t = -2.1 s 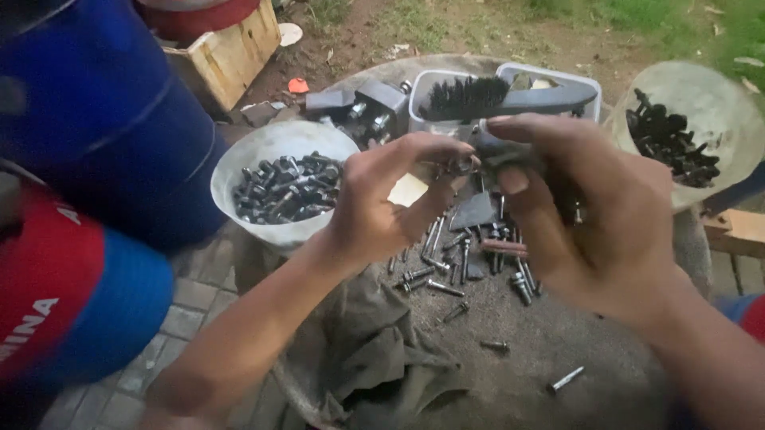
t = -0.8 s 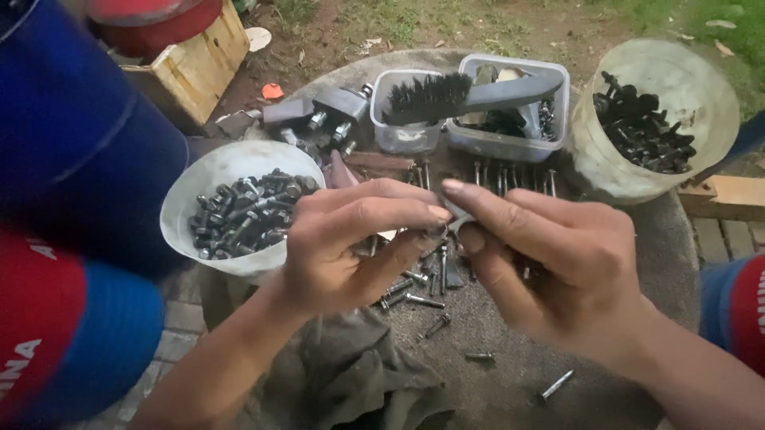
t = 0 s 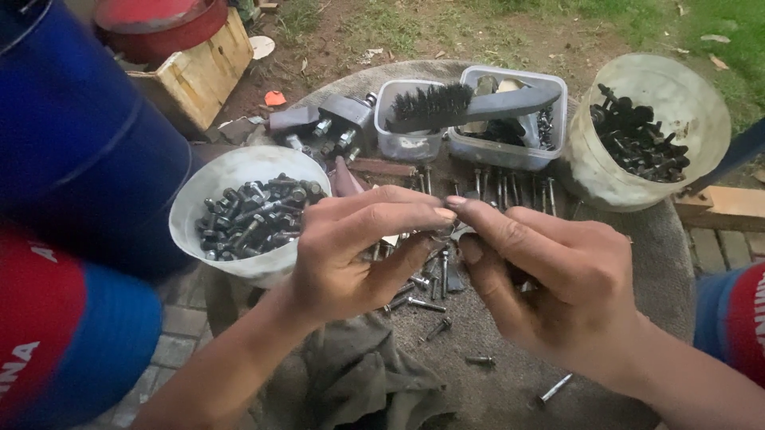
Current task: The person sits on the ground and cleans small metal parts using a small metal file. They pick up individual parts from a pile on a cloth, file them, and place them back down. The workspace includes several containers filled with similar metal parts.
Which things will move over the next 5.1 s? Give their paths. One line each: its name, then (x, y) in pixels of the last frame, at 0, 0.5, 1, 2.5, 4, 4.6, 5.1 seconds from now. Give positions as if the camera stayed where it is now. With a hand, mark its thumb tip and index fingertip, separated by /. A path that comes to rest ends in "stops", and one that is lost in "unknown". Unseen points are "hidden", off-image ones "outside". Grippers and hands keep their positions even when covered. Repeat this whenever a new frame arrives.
small folded piece of sandpaper: (464, 231) (465, 226) (466, 221) (476, 224) stops
left hand: (434, 239)/(444, 219) (438, 236)/(442, 221) (441, 230)/(437, 217) (440, 237)/(457, 218) (443, 238)/(465, 217) (436, 237)/(459, 212) (438, 230)/(456, 209)
right hand: (468, 247)/(456, 203) (470, 243)/(457, 199) (469, 238)/(457, 194) (482, 240)/(468, 191) (480, 244)/(472, 192) (479, 248)/(471, 194) (477, 243)/(465, 189)

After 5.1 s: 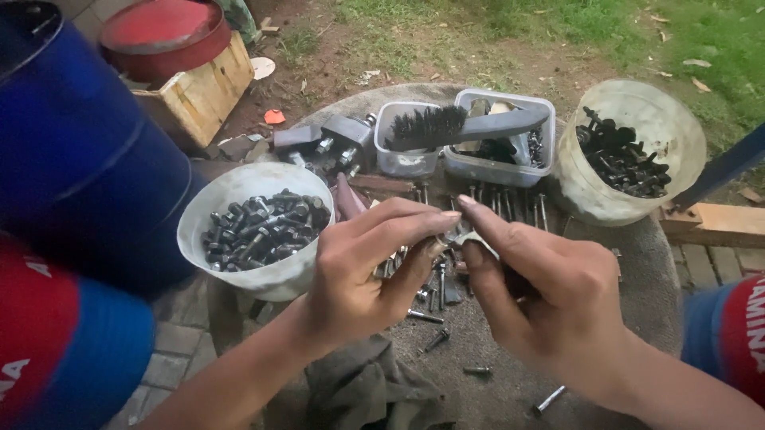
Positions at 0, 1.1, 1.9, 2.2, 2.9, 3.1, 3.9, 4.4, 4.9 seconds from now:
small folded piece of sandpaper: (475, 239) (475, 237) (473, 239) (473, 238) (476, 236) (489, 228) (485, 234) (483, 247) (484, 244)
left hand: (436, 241)/(452, 221) (444, 243)/(443, 224) (441, 242)/(443, 224) (442, 245)/(445, 225) (442, 245)/(445, 225) (443, 241)/(445, 223) (442, 249)/(467, 222) (439, 254)/(471, 239) (441, 253)/(470, 234)
right hand: (473, 253)/(461, 204) (472, 252)/(460, 202) (473, 257)/(461, 208) (474, 256)/(461, 208) (475, 253)/(462, 206) (484, 242)/(475, 192) (480, 250)/(470, 199) (480, 262)/(467, 215) (479, 261)/(466, 212)

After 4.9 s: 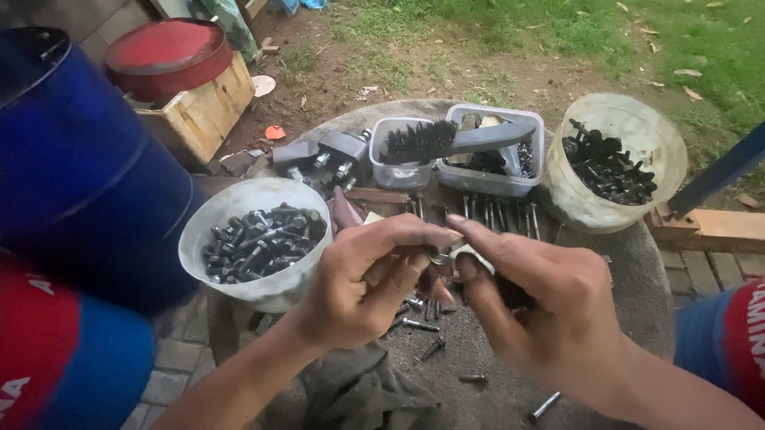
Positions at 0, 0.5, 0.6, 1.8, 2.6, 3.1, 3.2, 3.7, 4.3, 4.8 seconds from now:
silver flanged bolt: (438, 254) (436, 250) (436, 251) (433, 237) (439, 260) (438, 252) (439, 250) (439, 250) (429, 241) (421, 238)
small folded piece of sandpaper: (470, 253) (469, 256) (470, 251) (482, 238) (472, 254) (469, 254) (469, 254) (471, 251) (477, 242) (444, 241)
left hand: (428, 262)/(455, 243) (429, 262)/(451, 240) (429, 260)/(450, 240) (421, 250)/(432, 229) (422, 264)/(432, 251) (427, 266)/(430, 243) (428, 265)/(435, 238) (433, 269)/(424, 242) (427, 252)/(424, 225) (411, 249)/(434, 223)
right hand: (465, 270)/(452, 222) (464, 271)/(455, 222) (467, 268)/(454, 220) (476, 252)/(461, 204) (465, 270)/(450, 223) (462, 273)/(448, 225) (461, 274)/(452, 223) (461, 267)/(449, 222) (470, 255)/(455, 210) (469, 255)/(453, 235)

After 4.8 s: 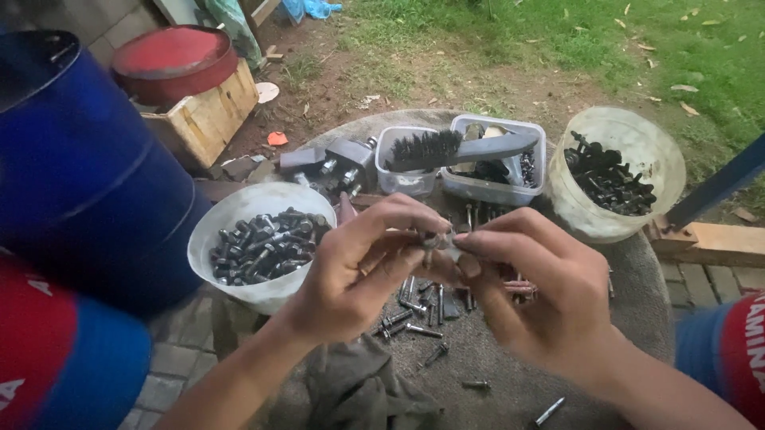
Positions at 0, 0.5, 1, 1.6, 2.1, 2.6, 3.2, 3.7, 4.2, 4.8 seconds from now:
silver flanged bolt: (430, 244) (424, 246) (425, 254) (440, 271) (439, 268) (445, 259) (444, 256) (436, 244) (432, 253) (441, 277)
small folded piece of sandpaper: (452, 247) (466, 241) (491, 241) (477, 267) (479, 267) (476, 264) (477, 260) (499, 245) (473, 278) (465, 276)
left hand: (420, 255)/(443, 230) (415, 254)/(436, 233) (419, 264)/(436, 245) (428, 277)/(451, 257) (429, 273)/(451, 251) (435, 266)/(454, 246) (439, 266)/(440, 252) (428, 257)/(437, 237) (422, 263)/(444, 253) (427, 276)/(456, 267)
right hand: (476, 261)/(461, 242) (476, 249)/(480, 221) (485, 260)/(492, 225) (467, 282)/(458, 238) (466, 279)/(461, 241) (465, 279)/(458, 240) (466, 274)/(457, 235) (488, 259)/(483, 228) (475, 271)/(469, 260) (487, 282)/(474, 267)

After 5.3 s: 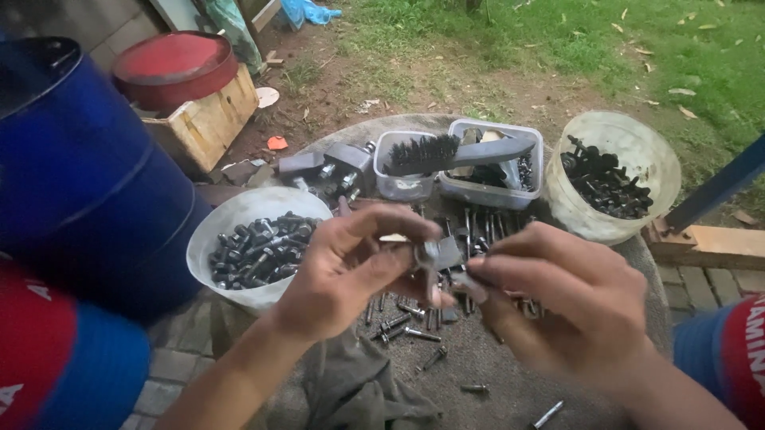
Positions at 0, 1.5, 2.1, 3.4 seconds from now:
silver flanged bolt: (427, 253) (449, 272) (451, 248) (413, 234)
small folded piece of sandpaper: (467, 284) (445, 282) (444, 260) (365, 256)
dirty grey-green rag: (361, 391) (361, 391) (361, 391) (412, 291)
left hand: (412, 257)/(430, 241) (433, 287)/(427, 262) (434, 260)/(438, 237) (406, 246)/(402, 235)
right hand: (471, 290)/(474, 272) (470, 270)/(463, 283) (481, 248)/(486, 274) (466, 248)/(452, 243)

